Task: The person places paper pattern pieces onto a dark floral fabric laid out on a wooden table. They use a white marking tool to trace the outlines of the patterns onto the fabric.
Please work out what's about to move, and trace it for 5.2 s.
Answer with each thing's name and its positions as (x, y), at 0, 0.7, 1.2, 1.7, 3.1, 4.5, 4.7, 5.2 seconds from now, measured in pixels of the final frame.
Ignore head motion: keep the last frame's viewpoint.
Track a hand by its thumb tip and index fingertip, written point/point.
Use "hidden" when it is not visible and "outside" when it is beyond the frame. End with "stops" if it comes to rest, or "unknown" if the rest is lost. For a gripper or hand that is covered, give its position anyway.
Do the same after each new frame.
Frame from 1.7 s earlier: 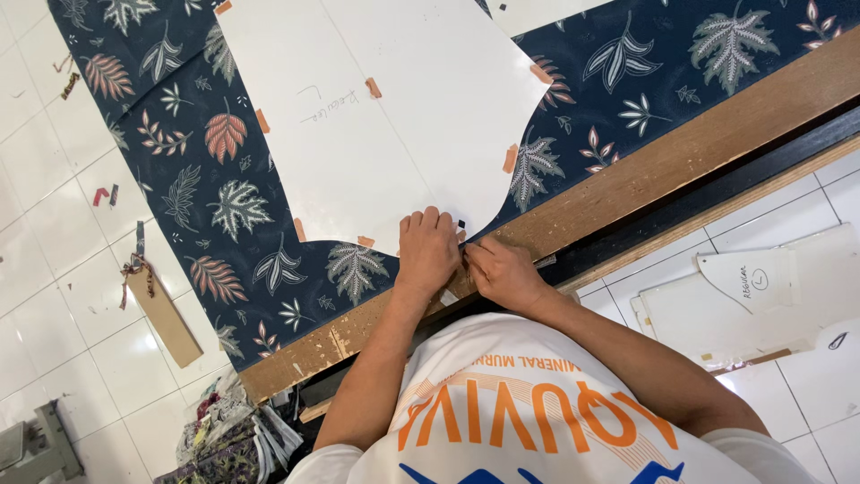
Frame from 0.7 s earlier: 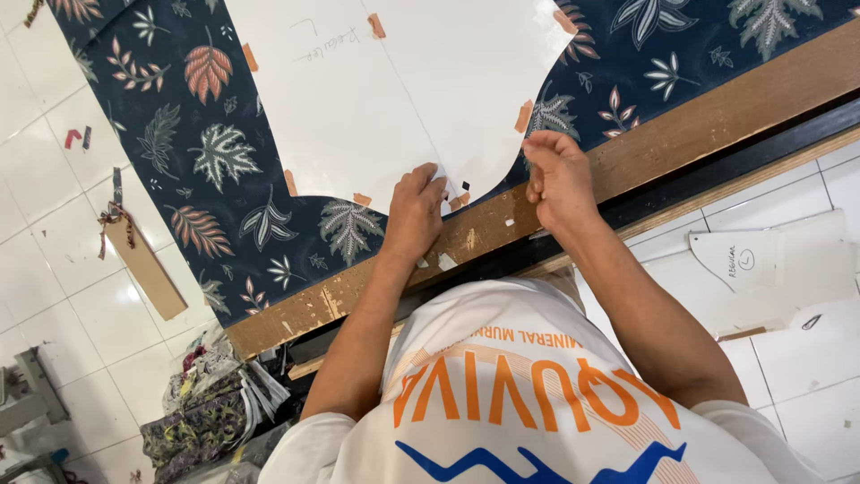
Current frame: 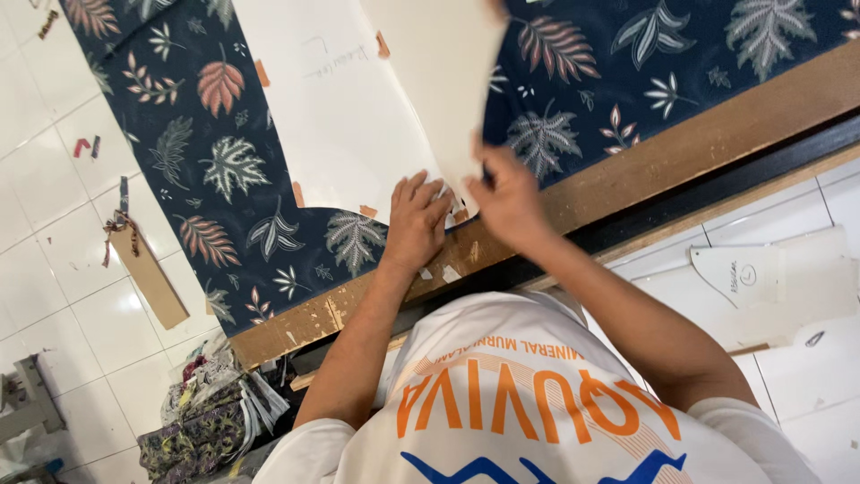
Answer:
white paper sleeve pattern with orange tape: (383, 60) (334, 57) (338, 59) (336, 59) (347, 94) (345, 86) (339, 73) (383, 55)
left hand: (444, 212)/(449, 196) (434, 218)/(437, 200) (326, 191)/(293, 192) (312, 190)/(297, 198) stops
right hand: (469, 180)/(469, 150) (446, 226)/(435, 198) (450, 226)/(439, 196) (449, 227)/(437, 198) (457, 245)/(439, 222) (462, 234)/(454, 221) (471, 237)/(467, 222) (473, 239)/(474, 232)

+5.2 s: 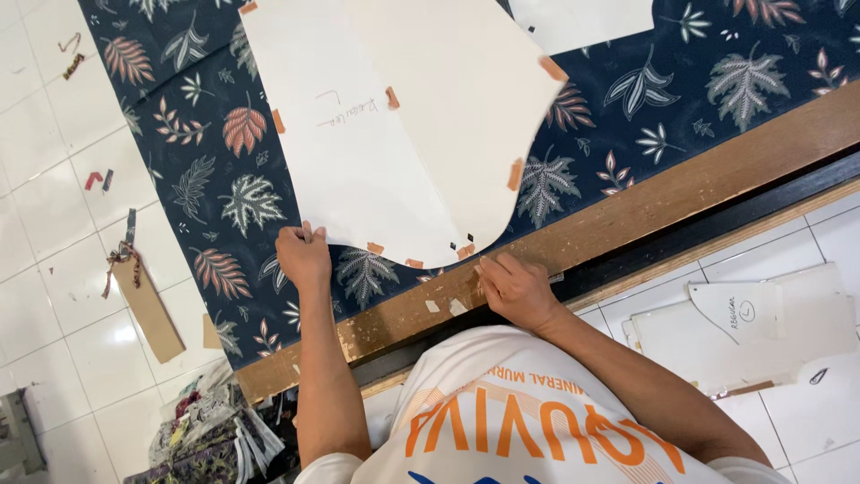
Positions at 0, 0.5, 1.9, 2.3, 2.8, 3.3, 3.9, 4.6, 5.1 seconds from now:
white paper sleeve pattern with orange tape: (400, 108) (401, 138) stops
white tailor's chalk: hidden hidden (477, 252) (471, 254) (492, 263) (507, 264) (525, 221) (501, 202) (508, 239)
left hand: (321, 230)/(308, 238) (321, 230)/(306, 238) (458, 234)/(445, 205) (459, 235)/(446, 207) (458, 236)/(445, 208) (459, 235)/(446, 207) (458, 232)/(446, 205) (447, 250)/(444, 206) (448, 244)/(445, 209)
right hand: (481, 274)/(482, 268) (485, 269)/(487, 267) (477, 256)/(478, 246) (475, 259)/(473, 252) (490, 265)/(490, 257) (507, 264)/(506, 256) (533, 212)/(535, 209) (507, 196)/(510, 190) (511, 233)/(513, 228)

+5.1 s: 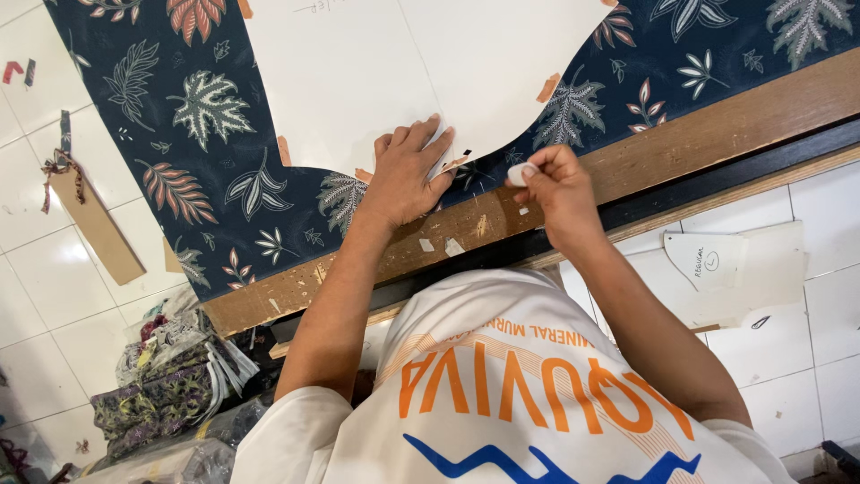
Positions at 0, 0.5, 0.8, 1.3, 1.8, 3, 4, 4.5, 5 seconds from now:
white paper sleeve pattern with orange tape: (411, 34) (413, 35) (410, 27) (413, 5) (502, 48) outside outside outside outside
white tailor's chalk: (520, 175) (500, 214) (545, 249) (609, 285) hidden hidden hidden outside outside
left hand: (452, 176)/(450, 133) (450, 176)/(450, 134) (450, 173)/(449, 136) (451, 165)/(450, 139) (510, 229)/(511, 200) outside outside outside outside
right hand: (525, 168)/(528, 163) (500, 208)/(499, 204) (552, 239)/(547, 232) (624, 265)/(618, 269) (687, 300)/(687, 292) outside outside outside outside

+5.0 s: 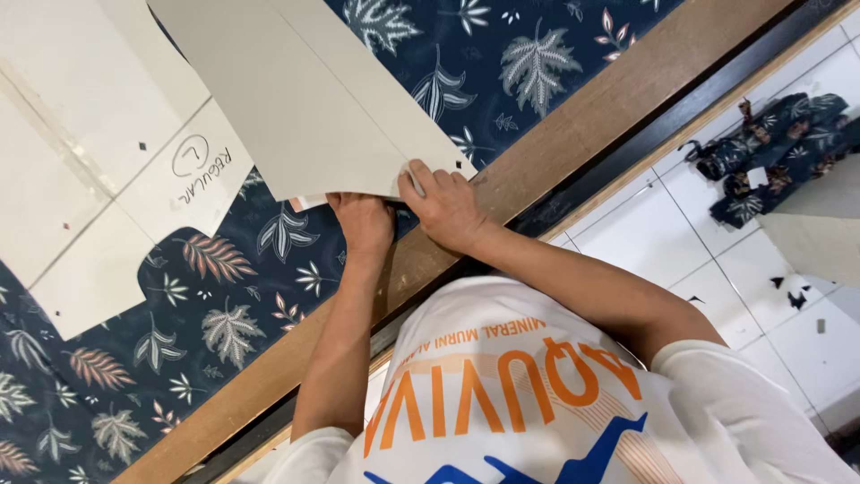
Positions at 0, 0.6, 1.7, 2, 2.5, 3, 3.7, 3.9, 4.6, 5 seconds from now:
white paper sleeve pattern with orange tape: (316, 81) (288, 93) (324, 97) (321, 95) (320, 86) (346, 57) (368, 51) (379, 44) (364, 12) (356, 13)
left hand: (385, 195)/(377, 172) (371, 200)/(376, 158) (378, 198)/(382, 173) (381, 198)/(379, 174) (380, 200)/(381, 175) (364, 202)/(379, 158) (367, 199)/(381, 153) (372, 183)/(388, 143) (384, 185)/(392, 137) (376, 184)/(388, 139)
right hand: (421, 203)/(407, 177) (423, 188)/(413, 167) (434, 199)/(416, 175) (432, 208)/(417, 188) (433, 205)/(419, 183) (478, 144)/(474, 136) (504, 88)/(506, 79) (509, 78)/(513, 71) (524, 90)/(530, 85) (525, 86)/(533, 78)

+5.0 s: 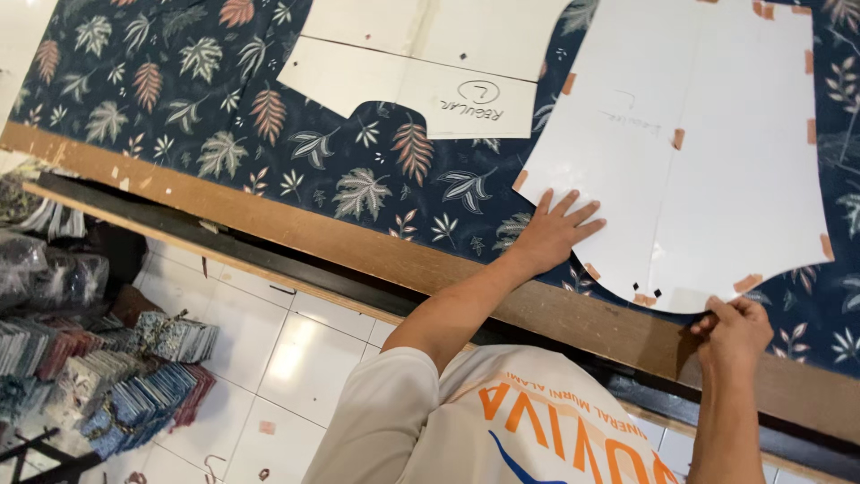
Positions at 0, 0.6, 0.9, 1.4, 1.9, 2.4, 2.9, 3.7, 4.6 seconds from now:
white paper sleeve pattern with orange tape: (683, 145) (687, 148) (695, 149) (690, 172) (697, 173) (697, 171) (691, 167) (699, 155) (701, 175)
left hand: (561, 232)/(604, 220) (561, 239)/(603, 218) (565, 236)/(606, 218) (566, 237)/(605, 222) (567, 233)/(599, 214) (570, 231)/(591, 212) (587, 275)/(612, 260) (601, 288)/(616, 268) (604, 286)/(622, 269)
right hand: (713, 297)/(724, 299) (712, 297)/(721, 298) (712, 297)/(720, 299) (715, 298)/(729, 297) (723, 282)/(738, 282) (722, 280)/(737, 280) (711, 284)/(727, 284) (703, 295)/(724, 290) (714, 299)/(733, 295)

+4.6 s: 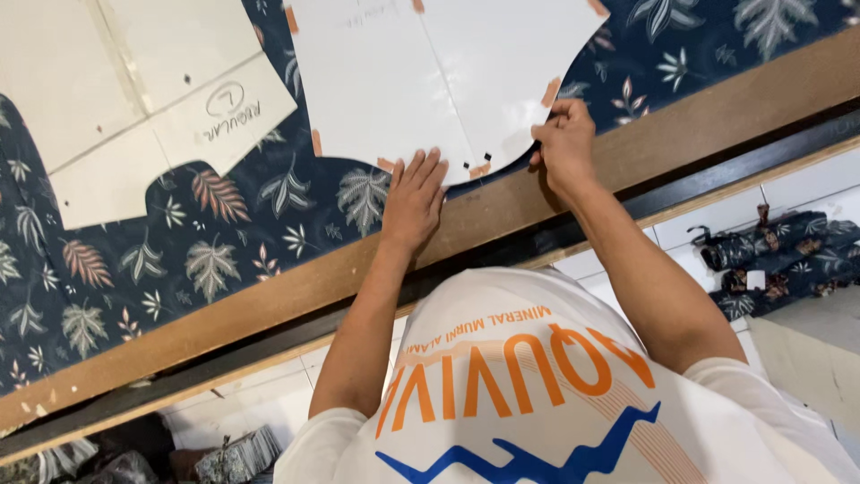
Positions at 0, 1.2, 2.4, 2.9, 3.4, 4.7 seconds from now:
white paper sleeve pattern with orange tape: (433, 34) (430, 43) (428, 45) (431, 45) (421, 36) (410, 20)
left hand: (444, 190)/(446, 165) (441, 189)/(444, 167) (439, 196)/(446, 180) (440, 198)/(447, 181) (441, 201)/(444, 183) (395, 197)/(393, 180)

